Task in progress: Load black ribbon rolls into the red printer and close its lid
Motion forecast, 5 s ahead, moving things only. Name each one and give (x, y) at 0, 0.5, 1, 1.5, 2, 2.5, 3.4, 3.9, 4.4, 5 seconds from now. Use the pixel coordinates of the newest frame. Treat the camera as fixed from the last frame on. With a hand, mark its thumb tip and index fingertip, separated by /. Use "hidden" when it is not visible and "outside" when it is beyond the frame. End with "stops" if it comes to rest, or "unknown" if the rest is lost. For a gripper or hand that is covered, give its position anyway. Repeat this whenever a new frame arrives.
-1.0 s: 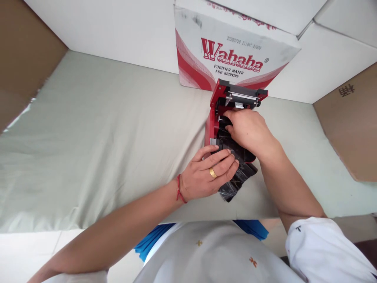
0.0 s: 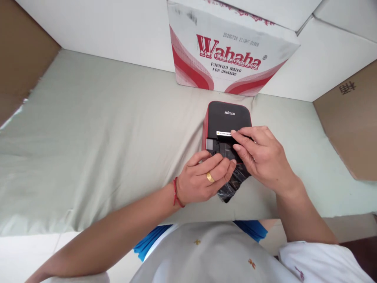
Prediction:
red printer's hinged black lid: (229, 120) (231, 120) (231, 121) (233, 116) (235, 93) (235, 93) (235, 93) (235, 93) (235, 93) (230, 109)
black ribbon roll with white core: (222, 130) (222, 130) (222, 130) (222, 130) (223, 131) (228, 127) (269, 174) stops
black ribbon roll with white core: (234, 182) (234, 182) (234, 182) (234, 182) (234, 182) (234, 182) (242, 176) (233, 127) (223, 129) (225, 133)
left hand: (226, 171)/(236, 168) (222, 168)/(233, 166) (198, 146)/(217, 142) (207, 143)/(214, 150) (212, 163)/(224, 161) (221, 162)/(224, 164) (221, 164)/(224, 162) (220, 164)/(225, 162) (224, 169)/(234, 164) (230, 170)/(244, 161)
right hand: (235, 147)/(227, 134) (234, 152)/(224, 141) (230, 171)/(219, 160) (229, 170)/(219, 162) (235, 128)/(227, 126) (233, 131)/(230, 124) (245, 177)/(238, 169) (236, 131)/(229, 122) (227, 128)/(223, 122) (245, 110)/(234, 102)

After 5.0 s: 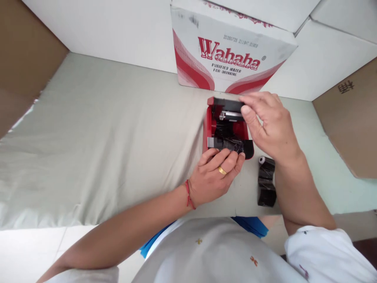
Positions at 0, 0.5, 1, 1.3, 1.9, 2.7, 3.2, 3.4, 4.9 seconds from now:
red printer's hinged black lid: (230, 108) (227, 120) (235, 93) stops
black ribbon roll with white core: (266, 172) (266, 172) (266, 172) (266, 172) (266, 172) (266, 172) (266, 172) (269, 168) (226, 125)
black ribbon roll with white core: (224, 132) (224, 132) (224, 132) (224, 132) (224, 132) (264, 124) (246, 171) stops
left hand: (230, 166)/(244, 158) (230, 165)/(244, 159) (203, 148)/(218, 147) (201, 144)/(217, 143) (201, 142)/(213, 145) (224, 161)/(225, 154) (223, 160)/(224, 152) (224, 160)/(224, 152) (223, 162)/(234, 153)
right hand: (244, 108)/(233, 101) (247, 144)/(227, 136) (239, 165)/(223, 160) (240, 165)/(223, 160) (251, 141)/(233, 137) (263, 136)/(261, 124) (264, 153)/(260, 146) (274, 160)/(267, 158) (229, 126)/(220, 117)

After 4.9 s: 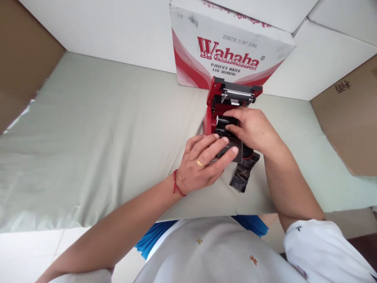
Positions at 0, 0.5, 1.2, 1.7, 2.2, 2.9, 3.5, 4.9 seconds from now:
red printer's hinged black lid: (234, 92) (234, 92) (229, 116) (228, 118) (232, 93) stops
black ribbon roll with white core: (226, 123) (224, 127) hidden hidden hidden (224, 130) (224, 125) (265, 186)
black ribbon roll with white core: (245, 170) (245, 170) (245, 170) (245, 170) (245, 170) (245, 170) (245, 170) (274, 143)
left hand: (223, 161)/(234, 152) (226, 164)/(235, 157) (227, 167)/(237, 160) (223, 166)/(237, 158) (198, 143)/(218, 141) (201, 144)/(217, 140) (222, 158)/(220, 149) (220, 158)/(221, 149)
right hand: (228, 125)/(219, 116) (225, 126)/(217, 120) (250, 139)/(232, 132) (247, 140)/(230, 135) (237, 164)/(215, 158) (248, 140)/(228, 138) (229, 128)/(226, 124) (274, 148)/(270, 137)

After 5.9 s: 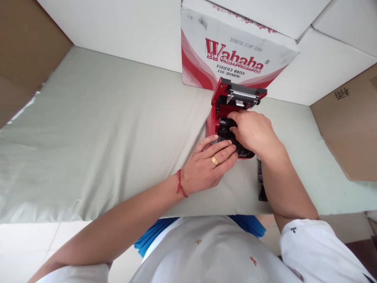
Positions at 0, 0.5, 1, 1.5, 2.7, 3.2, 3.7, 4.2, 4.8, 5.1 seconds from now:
red printer's hinged black lid: (239, 94) (239, 94) (234, 115) (233, 119) (235, 116) (237, 95) stops
black ribbon roll with white core: (261, 178) (261, 178) (261, 178) (261, 178) (261, 178) (261, 178) (261, 178) (261, 178) (267, 163) (270, 150)
black ribbon roll with white core: (227, 128) (227, 128) (227, 128) (227, 128) (227, 128) (227, 133) (229, 128) (254, 168) (245, 175) (245, 175)
left hand: (226, 163)/(241, 158) (228, 164)/(241, 156) (230, 166)/(242, 160) (225, 164)/(240, 159) (213, 142)/(219, 147) (227, 166)/(229, 162) (227, 160)/(229, 162) stops
right hand: (234, 126)/(227, 121) (254, 87)/(248, 75) (245, 136)/(235, 122) (240, 141)/(230, 134) (234, 166)/(225, 155) (235, 127)/(226, 123) (234, 131)/(231, 124) (261, 161)/(257, 157) (269, 161)/(262, 154) (271, 151)/(265, 143)

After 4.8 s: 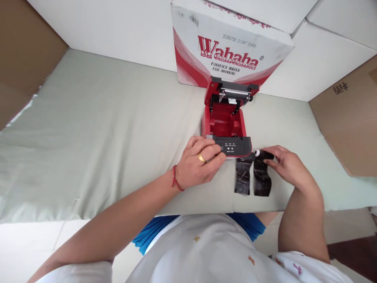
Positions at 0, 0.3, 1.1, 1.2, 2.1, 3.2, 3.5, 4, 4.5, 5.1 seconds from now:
red printer's hinged black lid: (232, 91) (232, 91) (232, 91) (232, 91) (227, 90) (226, 114) (239, 93) stops
black ribbon roll with white core: (263, 160) (266, 147) (224, 124) (222, 125) stops
left hand: (220, 157)/(225, 160) (221, 157)/(225, 159) (220, 160)/(233, 151) (222, 162)/(236, 156) (226, 164)/(234, 160) (224, 164)/(236, 165) (206, 151)/(223, 145) (201, 140)/(214, 141) (197, 134)/(204, 144) (201, 139)/(208, 143)
right hand: (266, 158)/(260, 151) (268, 148)/(262, 139) (229, 127)/(220, 118) (228, 127)/(219, 119) (245, 85)/(239, 77) (243, 138)/(227, 134) (237, 159)/(219, 154) (237, 163)/(216, 155) (238, 159)/(217, 158) (244, 134)/(227, 132)

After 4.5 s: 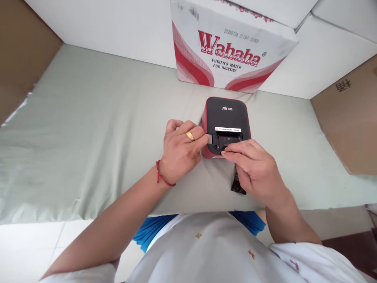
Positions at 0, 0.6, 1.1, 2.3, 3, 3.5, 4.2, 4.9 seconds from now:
black ribbon roll with white core: (222, 126) (222, 126) (222, 125) (293, 138) (269, 170) stops
black ribbon roll with white core: (237, 184) (237, 184) (237, 184) (237, 184) (246, 169) (248, 140) (228, 128) hidden
left hand: (199, 134)/(205, 143) (202, 138)/(209, 143) (221, 158)/(225, 151) (222, 158)/(227, 152) (222, 157)/(227, 153) (221, 159)/(234, 150) (225, 162)/(238, 157) (227, 162)/(239, 157)
right hand: (240, 159)/(218, 158) (246, 134)/(229, 132) (225, 126)/(225, 119) (293, 138)/(288, 131) (249, 157)/(243, 152) (253, 142)/(243, 131) (234, 120)/(227, 117) (241, 135)/(235, 123)

